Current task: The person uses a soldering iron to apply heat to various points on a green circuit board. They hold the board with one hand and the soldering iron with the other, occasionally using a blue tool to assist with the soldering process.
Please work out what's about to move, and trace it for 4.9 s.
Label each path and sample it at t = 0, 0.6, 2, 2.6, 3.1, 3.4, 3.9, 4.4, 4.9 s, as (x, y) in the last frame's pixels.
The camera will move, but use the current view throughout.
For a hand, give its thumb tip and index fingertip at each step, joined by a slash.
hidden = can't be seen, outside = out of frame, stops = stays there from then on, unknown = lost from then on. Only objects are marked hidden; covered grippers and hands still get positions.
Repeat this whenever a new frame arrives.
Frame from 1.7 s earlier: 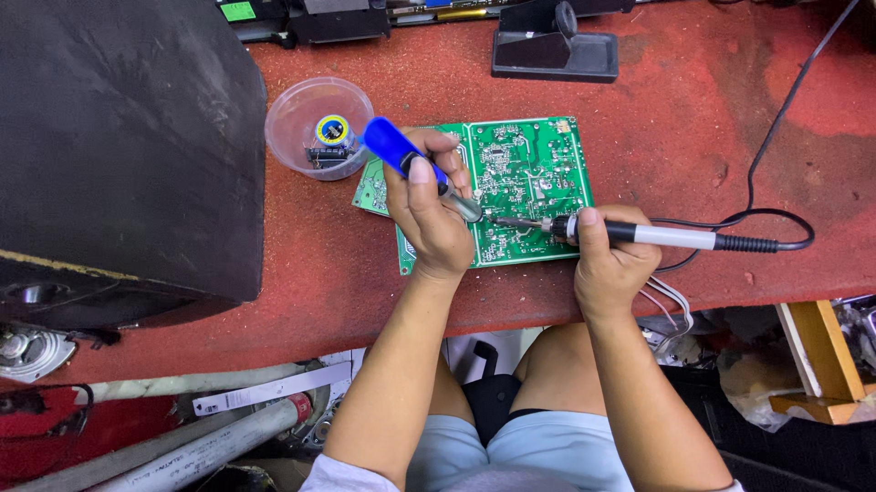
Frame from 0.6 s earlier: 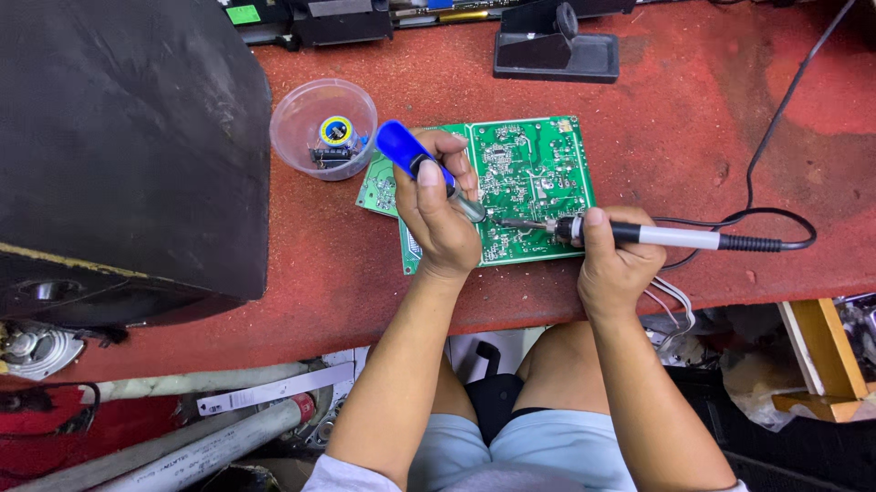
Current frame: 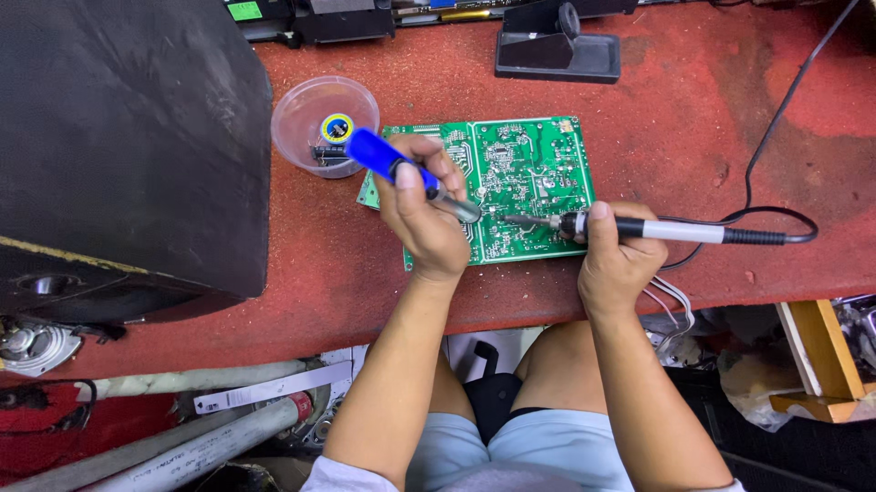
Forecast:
soldering iron with black and white handle: (641, 228) (636, 216) (638, 201) (641, 217) (640, 210) (634, 204) (636, 201) stops
right hand: (605, 201)/(603, 216) (598, 192)/(597, 205) (590, 178)/(585, 196) (602, 190)/(597, 205) (596, 184)/(593, 201) (590, 181)/(588, 195) (589, 176)/(585, 193) (596, 178)/(592, 193) (588, 171)/(584, 186)

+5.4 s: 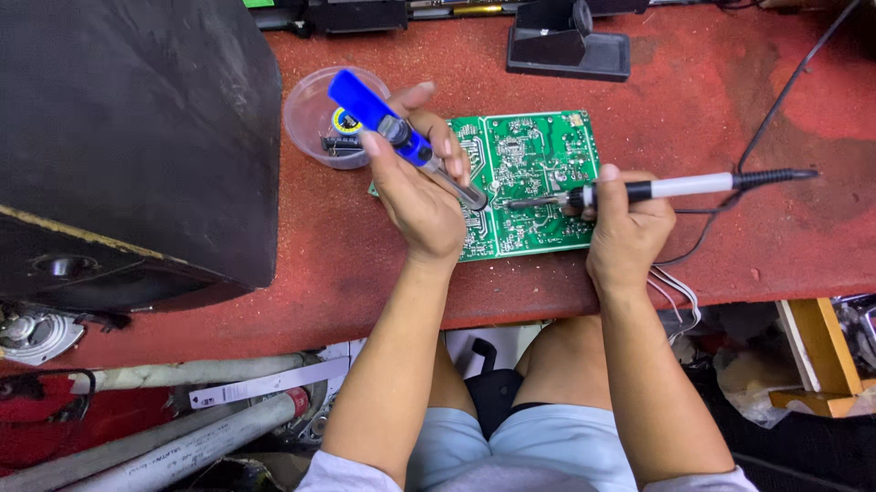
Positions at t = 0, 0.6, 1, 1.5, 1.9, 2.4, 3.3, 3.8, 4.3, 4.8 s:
soldering iron with black and white handle: (649, 190) (653, 194) (653, 194) (649, 196) (664, 205) (687, 209) (650, 202) (656, 205) (650, 202) (650, 199)
blue desoldering pump: (409, 142) (427, 144) (437, 149) (439, 146) (456, 144) (534, 143) (387, 176) (399, 179) (414, 165) (425, 172)
left hand: (365, 138)/(428, 97) (422, 126)/(447, 100) (433, 132)/(462, 102) (440, 135)/(456, 97) (461, 137)/(479, 101) (562, 153)/(544, 103) (316, 163)/(406, 167) (322, 177)/(430, 198) (418, 153)/(380, 82) (443, 161)/(452, 118)
right hand: (610, 168)/(607, 188) (612, 173)/(608, 187) (611, 173)/(606, 186) (607, 174)/(605, 188) (625, 180)/(620, 193) (661, 178)/(652, 192) (611, 180)/(609, 191) (616, 181)/(613, 197) (611, 182)/(607, 200) (610, 177)/(606, 191)

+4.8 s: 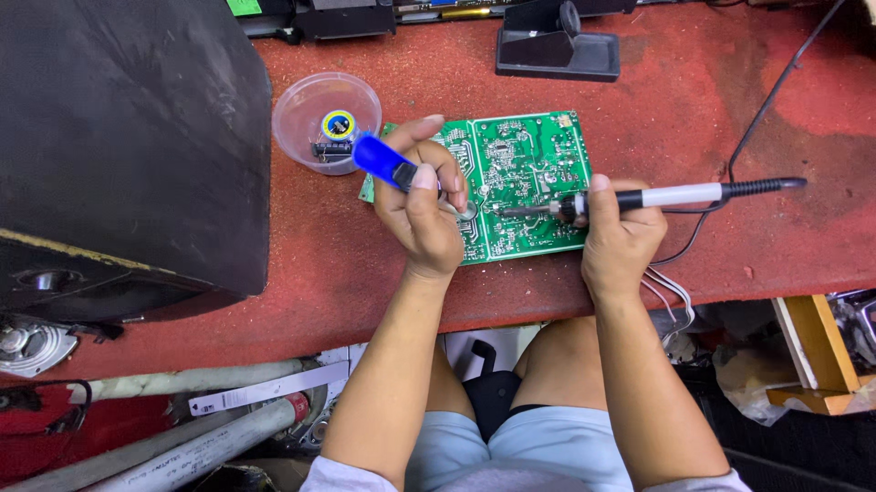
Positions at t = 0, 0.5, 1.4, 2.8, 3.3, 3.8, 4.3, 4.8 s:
soldering iron with black and white handle: (641, 198) (640, 196) (641, 190) (667, 207) (677, 207) (671, 207) (635, 208) (645, 208)
blue desoldering pump: (411, 176) (426, 170) (430, 166) (434, 152) (486, 142) (515, 141) (350, 164) (376, 211)
left hand: (428, 165)/(436, 122) (450, 161)/(465, 125) (451, 159)/(469, 124) (441, 140)/(461, 106) (514, 137)/(505, 97) (537, 147)/(532, 102) (377, 132)/(354, 110) (398, 190)/(390, 180)
right hand: (600, 177)/(597, 191) (597, 176)/(596, 187) (598, 170)/(596, 184) (633, 180)/(624, 194) (647, 176)/(638, 191) (637, 178)/(630, 193) (594, 185)/(595, 199) (604, 184)/(604, 197)

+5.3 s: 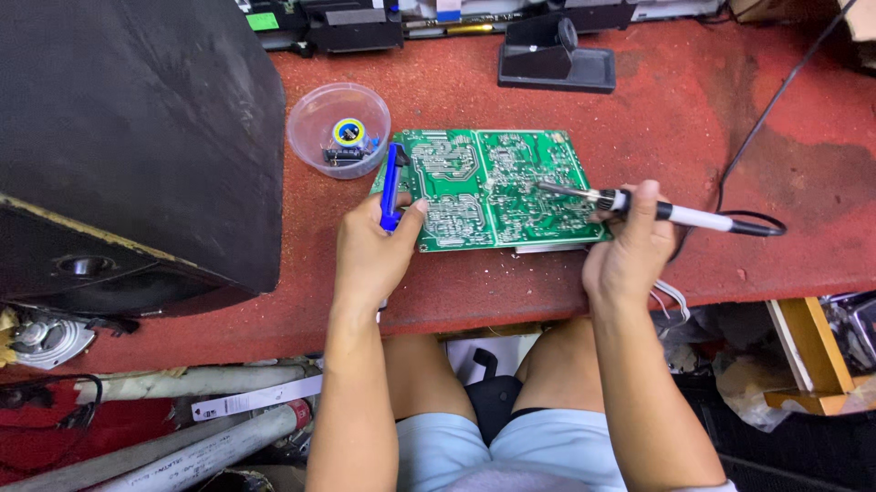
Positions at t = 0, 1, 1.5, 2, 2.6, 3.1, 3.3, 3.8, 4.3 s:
soldering iron with black and white handle: (668, 212) (710, 98) (655, 227) (650, 202) (671, 178) (679, 208) (719, 203) (743, 197) (730, 203)
blue desoldering pump: (389, 221) (384, 165) (377, 252) (394, 254) (395, 244) (456, 218) (488, 207) (515, 215) (485, 217)
large green circuit board: (501, 189) (516, 145) (496, 200) (500, 190) (509, 184) (525, 157) (545, 151) (559, 154) (550, 155)
left hand: (416, 205)/(411, 202) (424, 132)/(410, 138) (409, 234)/(406, 225) (426, 246)/(410, 231) (433, 250)/(424, 198) (509, 205)/(490, 168) (544, 201)/(530, 166) (561, 187)/(557, 172) (534, 183)/(524, 181)
right hand: (651, 184)/(630, 195) (674, 62)/(659, 80) (634, 200)/(619, 204) (612, 182)/(611, 187) (646, 156)/(630, 164) (657, 178)/(634, 175) (707, 168)/(672, 163) (746, 168)/(700, 167) (732, 175)/(690, 173)

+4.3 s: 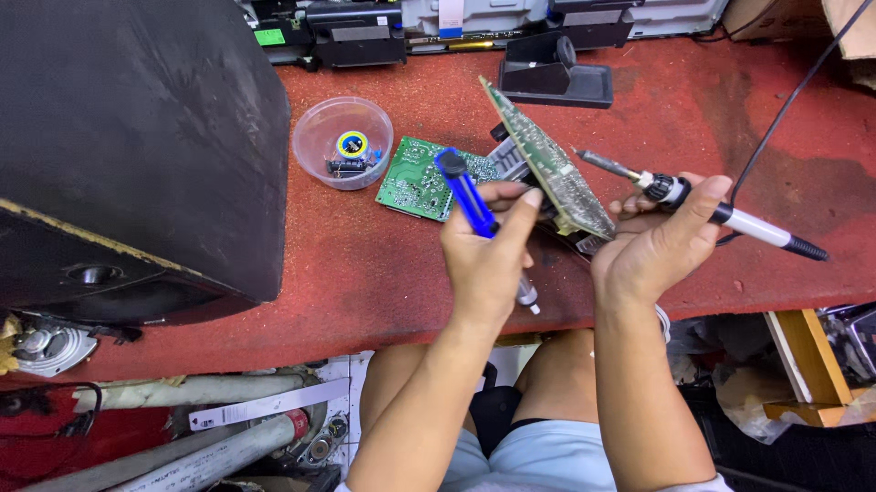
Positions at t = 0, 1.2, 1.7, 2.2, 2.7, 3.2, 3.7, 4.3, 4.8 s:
soldering iron with black and white handle: (723, 215) (585, 210) (584, 213) (581, 217) (583, 220) (584, 220) (585, 222) (584, 246) (581, 251)
blue desoldering pump: (485, 227) (408, 277) (407, 278) (409, 283) stops
large green circuit board: (547, 167) (506, 207) stops
left hand: (532, 194)/(522, 192) (440, 255)/(438, 244) (442, 262)/(439, 247) (435, 267)/(437, 257) stops
right hand: (724, 187)/(684, 185) (550, 192)/(542, 213) (546, 195)/(539, 214) (542, 201)/(539, 221) (543, 202)/(540, 223) (546, 202)/(541, 221) (546, 204)/(544, 221) (543, 225)/(547, 241) (537, 226)/(540, 244)

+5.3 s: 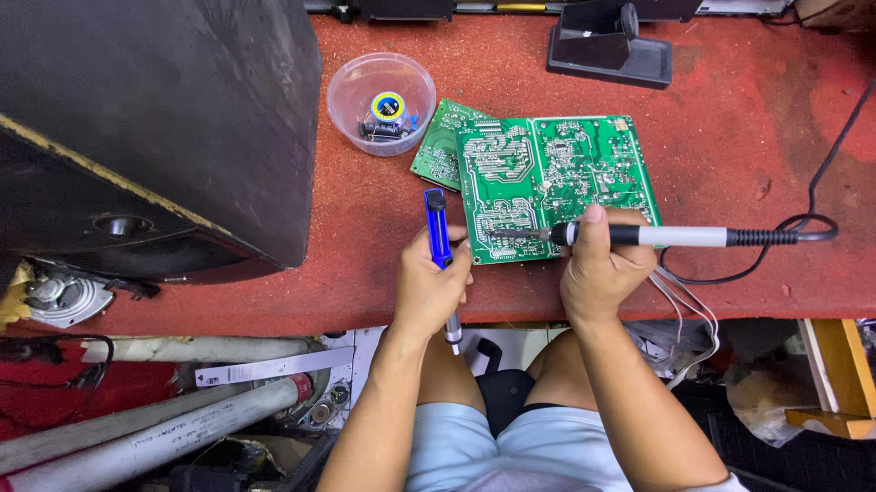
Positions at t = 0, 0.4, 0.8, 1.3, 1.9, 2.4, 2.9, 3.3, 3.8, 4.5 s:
soldering iron with black and white handle: (637, 235) (640, 221) (642, 208) (647, 204) (646, 205) (645, 219) (649, 203) (646, 207) stops
right hand: (594, 206)/(588, 226) (597, 197)/(590, 217) (601, 186)/(593, 210) (603, 181)/(597, 204) (602, 184)/(597, 205) (596, 195)/(595, 214) (610, 179)/(599, 205) (604, 182)/(596, 207) (603, 184)/(593, 209) (599, 191)/(591, 213)

